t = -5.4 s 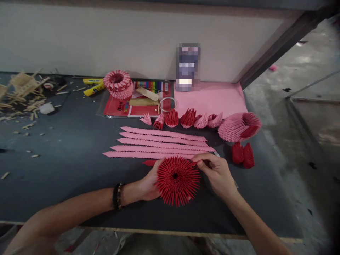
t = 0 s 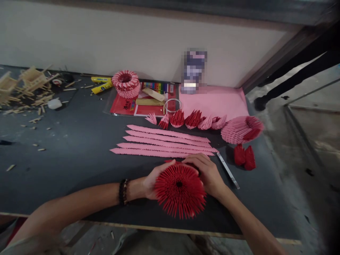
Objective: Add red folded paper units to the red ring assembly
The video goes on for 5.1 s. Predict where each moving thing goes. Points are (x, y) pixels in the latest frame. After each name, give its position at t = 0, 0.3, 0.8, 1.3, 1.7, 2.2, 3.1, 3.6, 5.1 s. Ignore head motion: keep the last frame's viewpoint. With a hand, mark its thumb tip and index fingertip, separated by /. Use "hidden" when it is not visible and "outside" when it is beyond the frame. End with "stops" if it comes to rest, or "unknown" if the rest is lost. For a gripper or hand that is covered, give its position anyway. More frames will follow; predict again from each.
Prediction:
red paper ring assembly: (180, 189) (181, 189) (180, 178) (179, 176) (178, 176) (178, 174) (177, 174) (178, 174) (179, 177)
strip of stacked red paper units: (170, 161) (198, 153) (214, 153) (215, 152) (211, 153) (212, 156) (212, 154) (213, 157) (216, 163)
left hand: (177, 160)/(194, 174) (178, 161)/(194, 174) (170, 154)/(189, 165) (170, 155)/(186, 160) (170, 154)/(188, 160) (169, 155)/(186, 159) (169, 154)/(187, 161) (170, 154)/(188, 159) (170, 155)/(184, 162)
right hand: (188, 170)/(183, 163) (199, 158)/(197, 154) (202, 157)/(205, 151) (204, 157)/(205, 155) (201, 160)/(201, 157) (201, 161)/(199, 159) (202, 161)/(201, 159) (199, 165)/(198, 160) (198, 162)/(196, 159)

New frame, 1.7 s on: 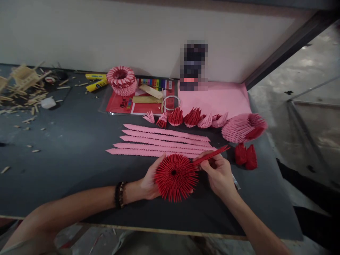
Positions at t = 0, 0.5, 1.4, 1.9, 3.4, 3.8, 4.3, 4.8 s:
strip of stacked red paper units: (211, 155) (212, 158) (212, 157) (213, 159) (215, 165) (230, 162) (219, 166) (219, 164)
red folded paper unit: hidden hidden hidden hidden hidden (207, 159) (208, 181) (208, 181)
right hand: (201, 161)/(200, 158) (200, 162)/(199, 159) (201, 162)/(200, 159) (198, 166)/(198, 161) (197, 163)/(195, 160) (210, 156)/(206, 160) (198, 162)/(196, 164) (204, 160)/(201, 169)

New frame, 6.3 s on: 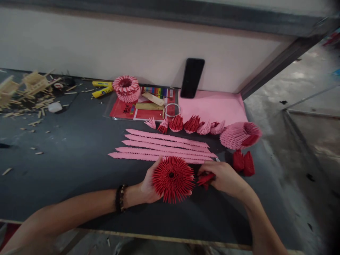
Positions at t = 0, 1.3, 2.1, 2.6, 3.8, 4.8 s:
strip of stacked red paper units: (206, 178) (213, 168) (212, 173) (213, 173) (213, 173) (210, 175)
left hand: (164, 157)/(185, 163) (172, 161)/(189, 163) stops
right hand: (215, 178)/(200, 177) (198, 169)/(198, 171) (197, 170)/(193, 171) (197, 168)/(195, 168) (198, 168)/(194, 169) (195, 170)/(192, 167)

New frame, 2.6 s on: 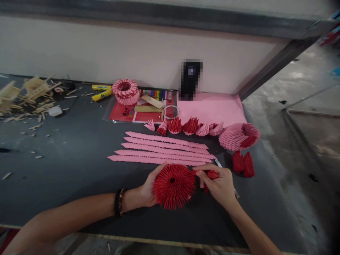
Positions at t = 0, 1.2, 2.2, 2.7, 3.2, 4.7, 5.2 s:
strip of stacked red paper units: (212, 175) (212, 176) (209, 177) (211, 177) (212, 173) (210, 164) (207, 166)
left hand: (169, 164)/(188, 166) (169, 164)/(184, 169) (170, 165)/(185, 163) (167, 160)/(186, 163) (165, 160)/(186, 173) (166, 161)/(181, 163) (166, 160)/(179, 161)
right hand: (196, 170)/(194, 170) (196, 171)/(193, 171) (194, 173)/(191, 169) (193, 172)/(195, 168) (199, 168)/(194, 167) (203, 167)/(205, 162) (203, 166)/(201, 164)

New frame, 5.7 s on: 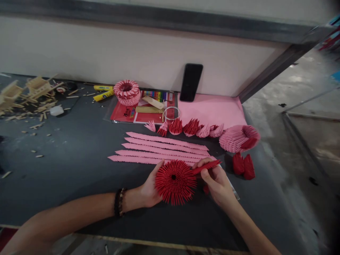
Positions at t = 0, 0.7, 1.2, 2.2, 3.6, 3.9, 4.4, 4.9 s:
strip of stacked red paper units: (206, 167) (206, 169) (205, 170) (208, 167) (204, 173) (205, 173) (221, 167) (211, 177)
left hand: (166, 162)/(182, 165) (166, 160)/(182, 166) (168, 162)/(182, 164) (165, 163)/(178, 168) (166, 163)/(180, 167) (166, 163)/(178, 168) (165, 163)/(176, 169) (168, 164)/(181, 166)
right hand: (202, 169)/(199, 167) (199, 172)/(198, 166) (196, 173)/(195, 169) (201, 169)/(200, 168) (195, 175)/(194, 171) (195, 174)/(194, 172) (208, 168)/(214, 174) (190, 175)/(194, 182)

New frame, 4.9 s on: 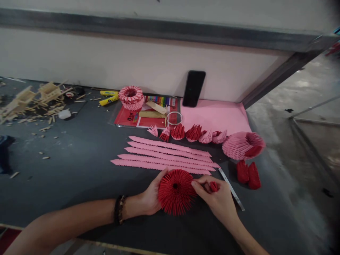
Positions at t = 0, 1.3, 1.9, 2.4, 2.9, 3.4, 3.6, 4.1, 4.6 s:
strip of stacked red paper units: (214, 186) (210, 176) (208, 176) (206, 177) (206, 177) (208, 180) (207, 183) (205, 182) (207, 185)
right hand: (193, 183)/(196, 190) (208, 174)/(208, 173) (205, 175)/(203, 175) (209, 175)/(201, 172) (209, 176)/(201, 172) (210, 180)/(203, 176) (202, 183)/(200, 181) (199, 183)/(197, 181) (201, 184)/(200, 184)

